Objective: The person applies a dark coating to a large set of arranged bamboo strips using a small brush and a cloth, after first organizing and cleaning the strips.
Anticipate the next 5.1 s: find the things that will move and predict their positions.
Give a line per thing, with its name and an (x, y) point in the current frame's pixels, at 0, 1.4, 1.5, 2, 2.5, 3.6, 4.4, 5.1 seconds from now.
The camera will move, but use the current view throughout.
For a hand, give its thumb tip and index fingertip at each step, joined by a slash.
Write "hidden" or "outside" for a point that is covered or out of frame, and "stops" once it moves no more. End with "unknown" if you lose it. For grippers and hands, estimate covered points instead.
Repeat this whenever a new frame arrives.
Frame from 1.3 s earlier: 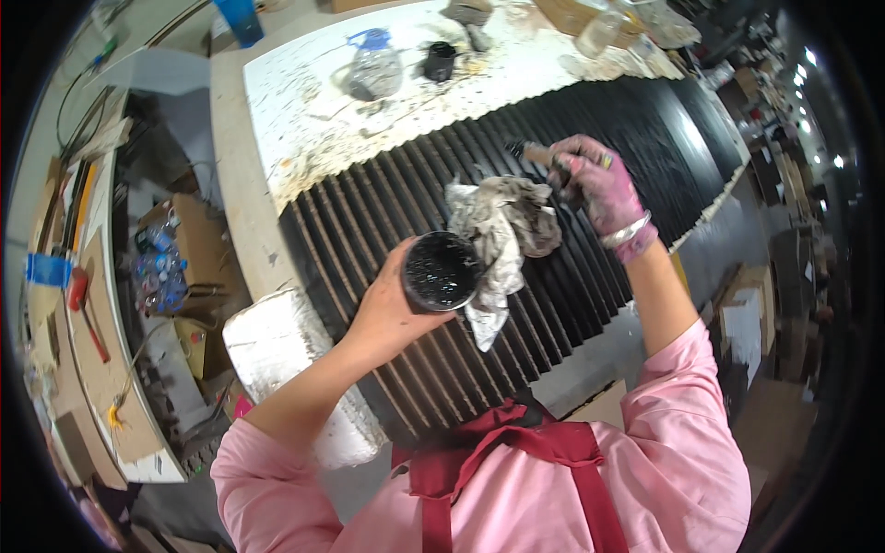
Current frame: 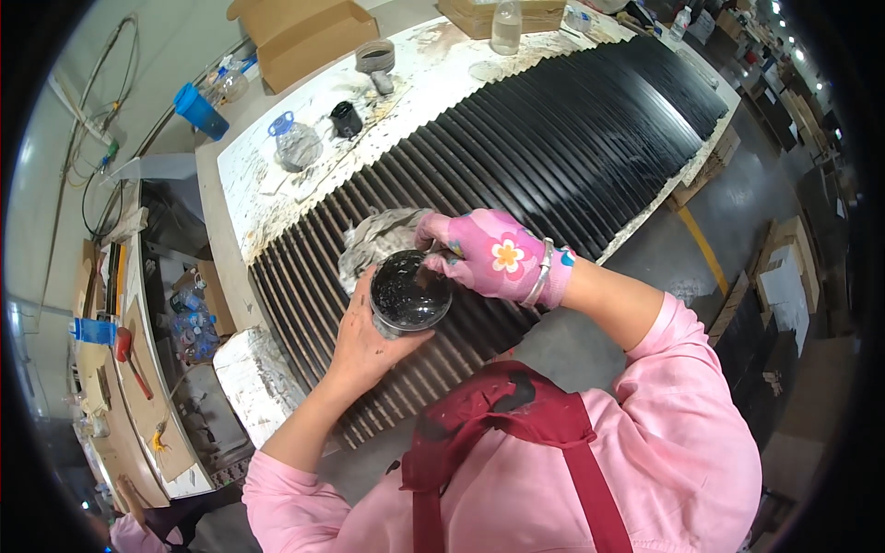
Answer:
clear tub of black coating: (411, 294) (465, 139) (455, 104) (427, 59) stops
small wooden-handled brush: (427, 268) (478, 127) (469, 91) (438, 47) (436, 50) hidden hidden hidden
stained white cloth: (376, 241) (376, 241) (376, 241) (401, 267) (401, 267) (408, 258) (410, 255) (409, 250)
clear round plastic lid: (484, 71) (484, 71) (484, 71) (484, 73) (484, 75) (430, 55) stops
left hand: (427, 334)/(383, 267) (429, 231)/(384, 182) (397, 253)/(361, 217) (400, 272)/(369, 246) (400, 274)/(370, 247) (407, 270)/(380, 240) (410, 262)/(383, 238) (407, 255)/(384, 234)
right hand: (434, 260)/(429, 243) (482, 160)/(470, 100) (462, 120)/(463, 74) (419, 67)/(440, 42) (481, 85)/(482, 67) (424, 64)/(414, 37) (416, 66)/(416, 36) (414, 71)/(399, 48)

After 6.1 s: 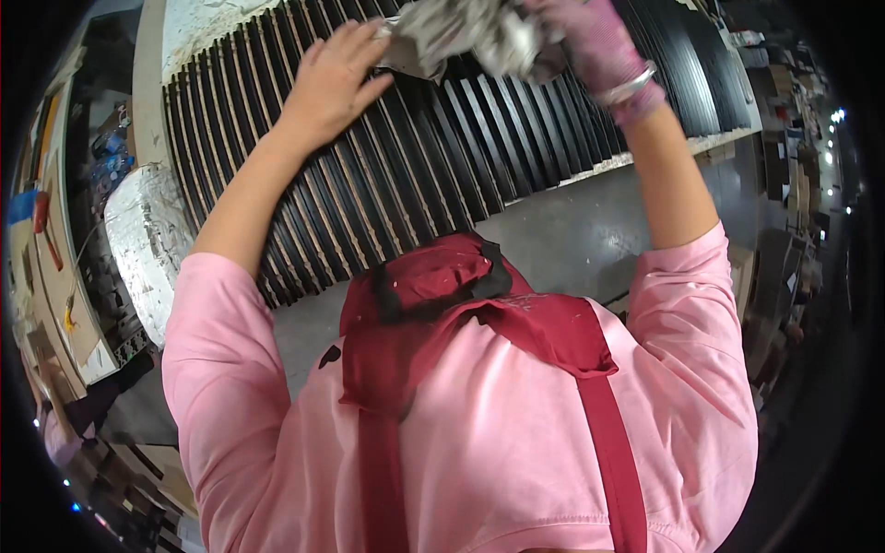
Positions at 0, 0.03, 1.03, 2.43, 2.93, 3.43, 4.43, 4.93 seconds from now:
stained white cloth: (467, 33) (458, 45) (597, 127) hidden outside stops
left hand: (381, 73)/(379, 36) (379, 77)/(383, 39) (458, 63)/(459, 19) (465, 87)/(463, 37) outside outside outside outside
right hand: (520, 15)/outside (499, 48)/outside (665, 193)/(656, 166) outside outside outside outside outside

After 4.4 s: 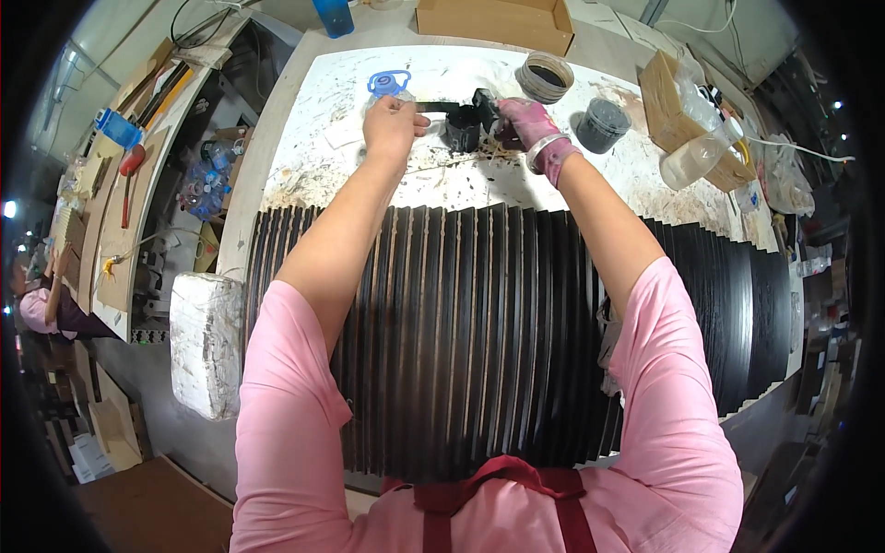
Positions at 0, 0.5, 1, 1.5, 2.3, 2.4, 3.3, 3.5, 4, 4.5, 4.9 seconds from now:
gray rectangular sponge block: (485, 111) (479, 116) (480, 117) (478, 119) (476, 107) (469, 106) (485, 112) (478, 111) (478, 114) (479, 88) (446, 97)
flat black-coated spatula: (438, 106) (446, 123) (450, 124) (458, 121) (446, 108) (445, 110) (445, 107) (456, 120) (456, 110) (442, 112) (443, 114)
left hand: (415, 103)/(414, 109) (423, 130)/(433, 133) (423, 133)/(431, 137) (431, 136)/(437, 139) (427, 106)/(425, 113) (429, 105)/(427, 112) (414, 119)/(422, 122) (431, 132)/(438, 134) (430, 125)/(433, 129) (424, 112)/(421, 121) (434, 109)/(428, 116)
right hand: (492, 102)/(491, 107) (499, 107)/(492, 117) (499, 108)/(490, 116) (496, 109)/(485, 114) (481, 112)/(486, 112) (474, 114)/(483, 109) (502, 108)/(497, 115) (497, 105)/(490, 113) (495, 105)/(485, 110) (493, 83)/(484, 90) (456, 98)/(467, 98)

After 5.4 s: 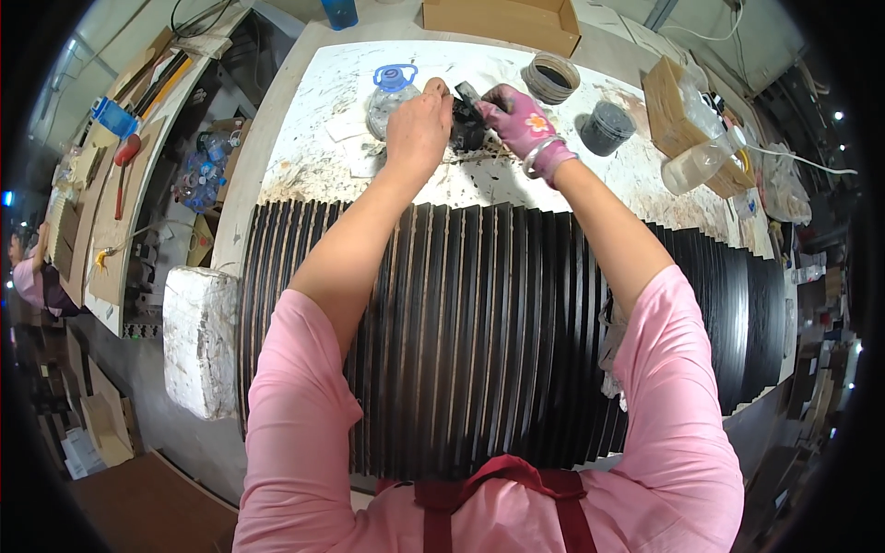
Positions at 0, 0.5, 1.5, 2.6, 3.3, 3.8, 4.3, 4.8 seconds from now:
gray rectangular sponge block: (469, 97) (487, 89) (519, 117) (267, 195) (293, 212) (314, 226) (294, 213) (308, 294)
left hand: (447, 98)/(439, 102) (460, 98)/(450, 99) (460, 99)/(446, 85) (266, 417)/(249, 398) stops
right hand: (479, 104)/(489, 106) (510, 87)/(502, 94) (539, 116)/(524, 116) (288, 190)/(273, 180) (338, 208)/(326, 213) (298, 191)/(275, 209) (322, 207)/(296, 193) (331, 275)/(301, 267)

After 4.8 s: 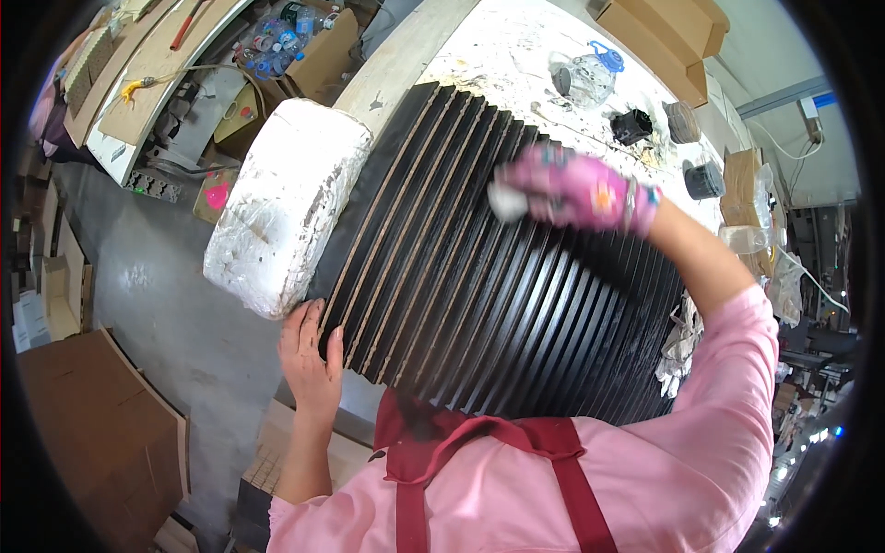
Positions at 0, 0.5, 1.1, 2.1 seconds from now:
gray rectangular sponge block: (506, 200) (498, 133) (463, 216) (423, 127)
left hand: (335, 330)/(319, 302) (334, 327)/(320, 302) (333, 327)/(317, 304) (312, 339)/(308, 318)
right hand: (523, 192)/(496, 169) (512, 160)/(499, 127) (476, 212)/(465, 190) (437, 153)/(428, 123)

